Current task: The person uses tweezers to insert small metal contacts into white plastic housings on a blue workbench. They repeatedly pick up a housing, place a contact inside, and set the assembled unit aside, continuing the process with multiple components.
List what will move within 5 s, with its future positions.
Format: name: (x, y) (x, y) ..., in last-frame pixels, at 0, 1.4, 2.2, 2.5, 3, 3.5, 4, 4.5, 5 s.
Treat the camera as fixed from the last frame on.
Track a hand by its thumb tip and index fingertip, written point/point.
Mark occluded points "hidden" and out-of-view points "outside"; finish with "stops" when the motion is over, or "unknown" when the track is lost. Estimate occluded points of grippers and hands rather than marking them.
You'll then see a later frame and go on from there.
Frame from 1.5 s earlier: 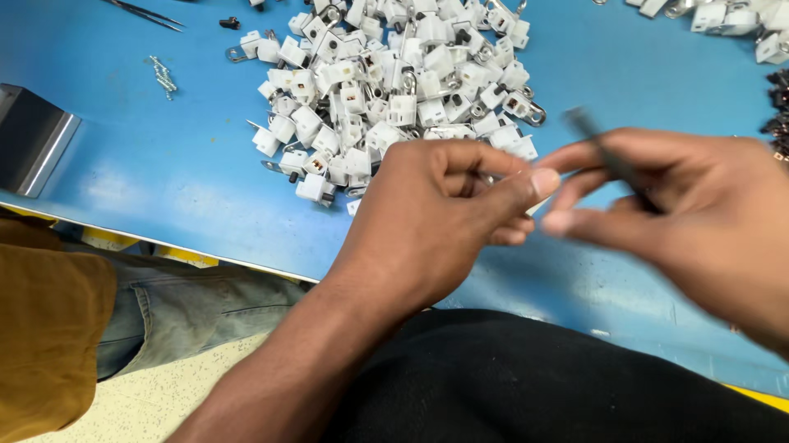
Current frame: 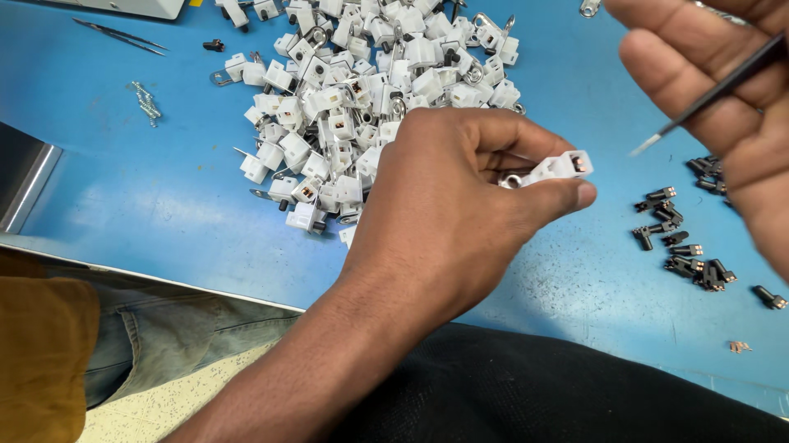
black tweezers: (721, 89) hidden (680, 229) (711, 179) (773, 109) (661, 176) (688, 154) (694, 74) (594, 199)
white plastic housing: hidden (559, 22) (546, 226) (542, 222) (541, 202) (531, 215) (569, 213) (349, 77) hidden
white plastic housing: hidden hidden (639, 107) (639, 107) (639, 107) (639, 107) (638, 103) (638, 101) (536, 221)
black and copper contact: hidden hidden hidden hidden (627, 148) (555, 210) (598, 210) hidden hidden
left hand: (587, 195)/(561, 175) (350, 98)/(333, 70) (552, 218)/(559, 212) (548, 224)/(558, 218) (580, 232)/(560, 198) (573, 237)/(554, 219) (610, 244)/(588, 227) (382, 84)/(372, 39) (555, 257)/(557, 230)
right hand: (762, 17)/(667, 6) (544, 38)/(542, 23) (609, 235)/(598, 218) (655, 191)/(676, 193) (652, 136)/(651, 138) (626, 185)/(598, 161) (741, 39)/(602, 72) (641, 101)/(663, 73) (595, 228)/(588, 248)

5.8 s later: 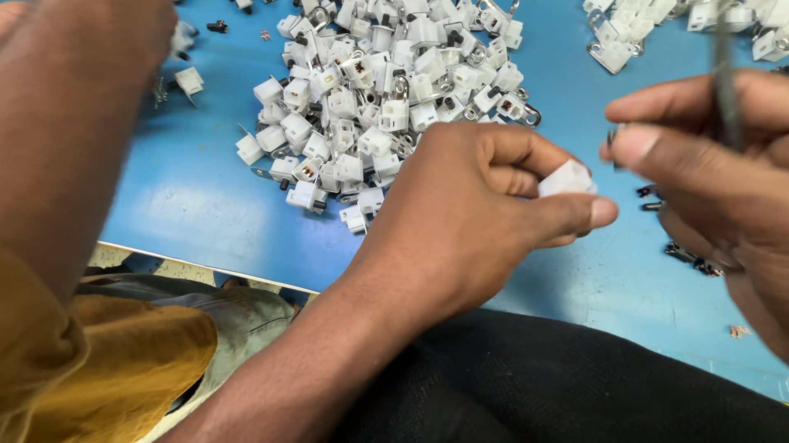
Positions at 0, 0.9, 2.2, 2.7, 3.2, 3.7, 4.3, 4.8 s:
black tweezers: (727, 105) (687, 67) (697, 163) (724, 92) (729, 189) (732, 96) (703, 56) (662, 27)
white plastic housing: (567, 183) (572, 148) hidden hidden hidden hidden hidden hidden
white plastic housing: (610, 55) hidden (536, 225) (550, 196) (587, 155) (578, 168) (352, 105) hidden
black and copper contact: (613, 145) (586, 139) hidden hidden hidden hidden hidden hidden
black and copper contact: hidden hidden hidden (637, 136) (629, 149) (613, 176) hidden hidden
left hand: (603, 213)/(576, 197) (620, 169)/(592, 159) (560, 248)/(550, 206) (585, 237)/(552, 199) (635, 194)/(605, 183) (611, 216)/(580, 180) (366, 117)/(353, 76) (393, 107)/(362, 44)
right hand: (619, 141)/(618, 126) (749, 7)/(627, 17) (629, 197)/(633, 183) (642, 142)/(642, 133) (683, 210)/(688, 188) (763, 110)/(671, 57) (671, 41)/(659, 32) (608, 53)/(633, 19)

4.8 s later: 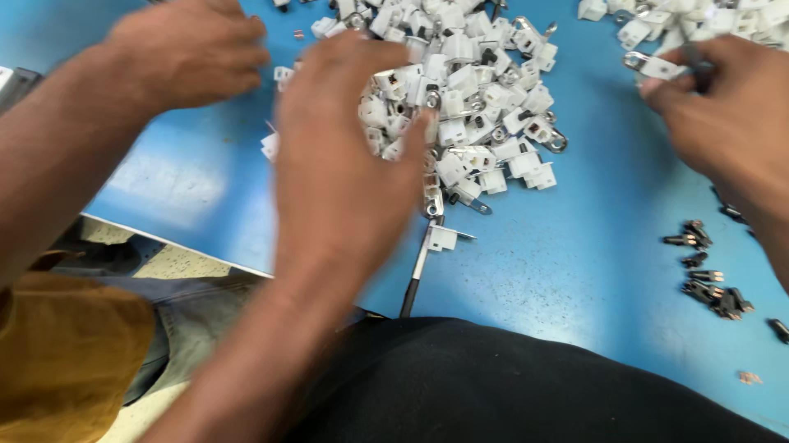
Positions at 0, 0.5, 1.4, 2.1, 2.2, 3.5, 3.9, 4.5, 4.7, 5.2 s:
black tweezers: (698, 68) (776, 221) (669, 159) (760, 175) outside (723, 58) (704, 105) (716, 244) (745, 254) (749, 256)
white plastic housing: (661, 68) (585, 264) (591, 217) (584, 208) (593, 209) (347, 26) hidden hidden hidden hidden
white plastic housing: hidden hidden hidden hidden hidden hidden (607, 124) (562, 251) (569, 246) (592, 236)
left hand: (427, 125)/(405, 61) (597, 271)/(572, 257) (613, 252)/(593, 223) (618, 231)/(605, 209) (617, 236)/(604, 215) (375, 50)/(363, 6) (507, 134)/(499, 79) (571, 277)/(567, 239) (587, 278)/(574, 241) (621, 268)/(610, 239)
right hand: (641, 88)/(669, 57) (706, 230)/(714, 207) (629, 185)/(648, 176) (684, 194)/(662, 148) outside/(742, 88) (690, 66)/(703, 63) (629, 132)/(625, 144) (665, 263)/(680, 244) (679, 260)/(691, 246) (656, 241)/(651, 214)

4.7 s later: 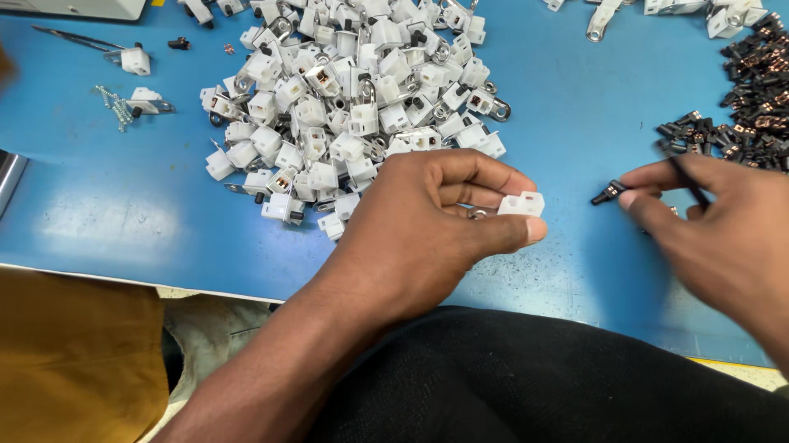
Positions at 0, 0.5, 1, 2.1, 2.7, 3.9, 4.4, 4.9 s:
black tweezers: (693, 187) (679, 183) (677, 126) outside (590, 162) (712, 109) (665, 103) (640, 70)
white plastic housing: (519, 207) (537, 192) (535, 188) (303, 72) hidden hidden hidden hidden
white plastic housing: hidden hidden hidden hidden (510, 173) (553, 198) (551, 185) (558, 155)
black and copper contact: hidden hidden hidden hidden hidden (553, 188) (556, 177) (563, 145)
left hand: (538, 233)/(525, 202) (566, 217)/(555, 192) (564, 212)/(550, 193) (332, 85)/(315, 56) (530, 187)/(515, 157) (569, 226)/(561, 200) (581, 213)/(555, 189) (585, 185)/(561, 173)
right hand: (636, 204)/(645, 189) (596, 186)/(589, 162) (645, 104)/(623, 101) (637, 16)/(637, 24) (559, 186)/(549, 188) (601, 148)/(593, 172) (733, 65)/(614, 66) outside/(566, 47)

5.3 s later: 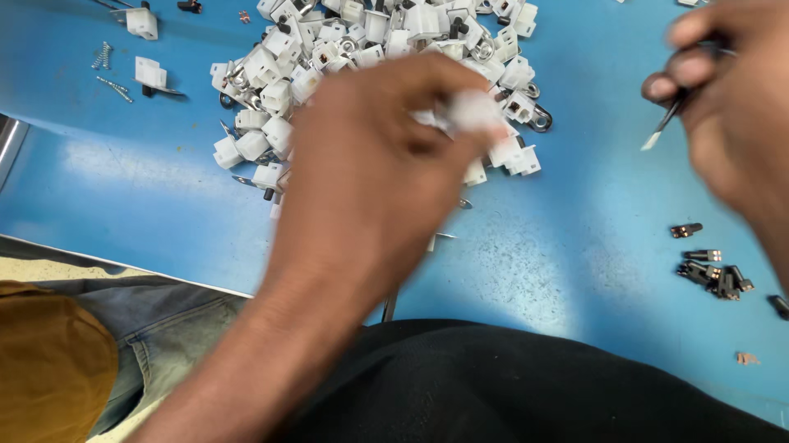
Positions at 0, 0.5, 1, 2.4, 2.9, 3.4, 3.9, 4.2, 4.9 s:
black tweezers: (690, 86) outside (765, 227) outside (707, 169) (673, 236) (653, 275) outside (705, 204)
white plastic housing: hidden (624, 7) (549, 258) (602, 229) (577, 234) (285, 53) hidden hidden hidden
white plastic housing: hidden hidden hidden hidden hidden hidden (549, 251) (570, 286) (568, 269)
black and copper contact: (685, 230) (685, 230) hidden (624, 216) (598, 219) hidden hidden hidden hidden
left hand: (487, 143)/(485, 119) (361, 70)/(339, 6) (601, 302)/(573, 267) (651, 284)/(614, 223) (623, 274)/(603, 243) (316, 65)/(294, 2) (616, 283)/(567, 259) (605, 332)/(574, 289) (605, 315)/(575, 272)
right hand: (701, 9)/(677, 16) (622, 14)/(651, 1) (663, 225)/(677, 218) outside (784, 153)/(672, 153) outside (601, 295)/(595, 246) (712, 230)/(725, 219) (639, 223)/(653, 213)

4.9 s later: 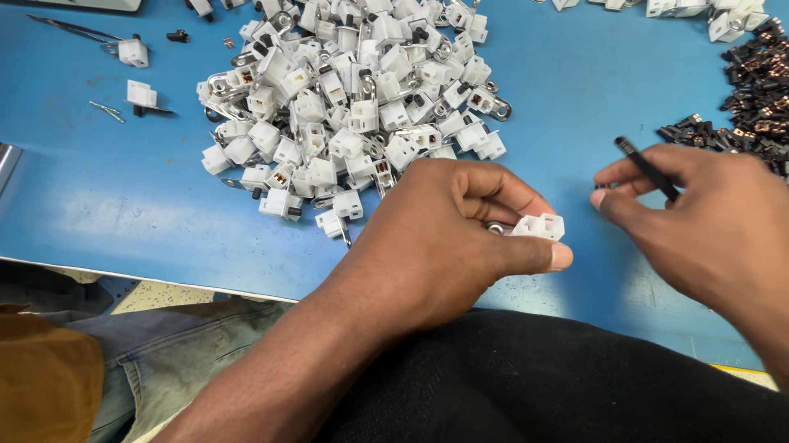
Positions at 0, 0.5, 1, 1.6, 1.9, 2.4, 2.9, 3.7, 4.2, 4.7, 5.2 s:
black tweezers: (653, 175) (683, 209) (727, 119) (709, 84) (659, 66) (623, 173) (604, 229) (747, 145) (619, 213) (680, 74) (625, 98)
white plastic housing: (535, 229) (537, 191) (552, 196) (567, 204) (545, 192) (266, 45) hidden hidden hidden hidden hidden
white plastic housing: hidden hidden hidden hidden hidden outside (499, 226) (554, 213) (508, 172) (529, 179) (514, 183)
black and copper contact: (604, 187) (592, 189) (573, 194) hidden hidden hidden hidden hidden hidden hidden hidden
black and copper contact: hidden hidden hidden hidden hidden hidden hidden (622, 189) (591, 180) (555, 171) hidden
left hand: (570, 261)/(543, 235) (570, 226)/(546, 206) (584, 231)/(552, 207) (619, 228)/(594, 184) (569, 221)/(548, 189) (288, 49)/(276, 1) (539, 234)/(523, 242) (595, 238)/(561, 228) (537, 183)/(528, 181) (565, 202)/(546, 186) (546, 203)/(536, 186)
right hand: (600, 198)/(612, 190) (590, 216)/(581, 203) outside/(656, 24) (635, 40)/(575, 44) (655, 44)/(595, 58) (559, 7)/(588, 9) (552, 268)/(546, 209) (634, 162)/(620, 136) (558, 188)/(553, 148) (784, 82)/(653, 79) (658, 93)/(580, 131)

